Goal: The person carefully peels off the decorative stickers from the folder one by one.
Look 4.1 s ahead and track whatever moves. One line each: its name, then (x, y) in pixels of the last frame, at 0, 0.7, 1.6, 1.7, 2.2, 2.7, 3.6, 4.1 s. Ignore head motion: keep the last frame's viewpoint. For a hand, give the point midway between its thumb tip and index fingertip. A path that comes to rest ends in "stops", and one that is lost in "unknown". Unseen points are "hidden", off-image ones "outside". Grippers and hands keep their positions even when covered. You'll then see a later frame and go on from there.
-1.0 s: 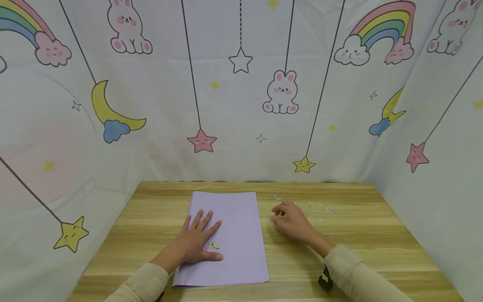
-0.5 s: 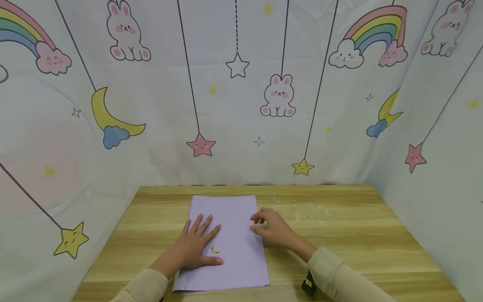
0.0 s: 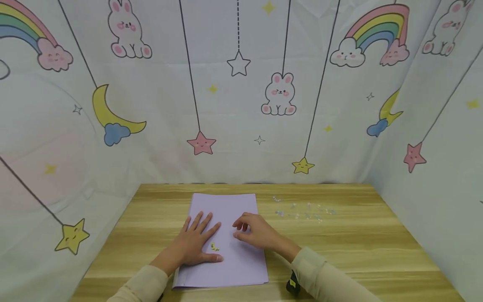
right hand: (230, 229) (216, 240) (211, 245) stops

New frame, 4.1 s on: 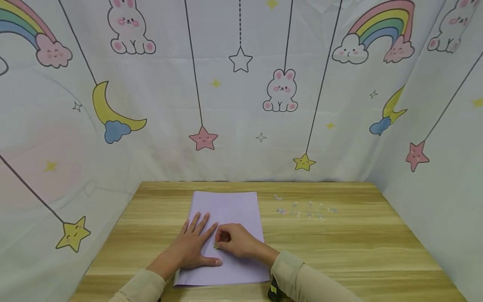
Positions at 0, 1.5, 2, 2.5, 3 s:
small yellow decorative sticker: (217, 246) (243, 229) (256, 223) (267, 223) (280, 213)
right hand: (214, 242) (242, 224) (254, 218) (264, 217) (277, 211)

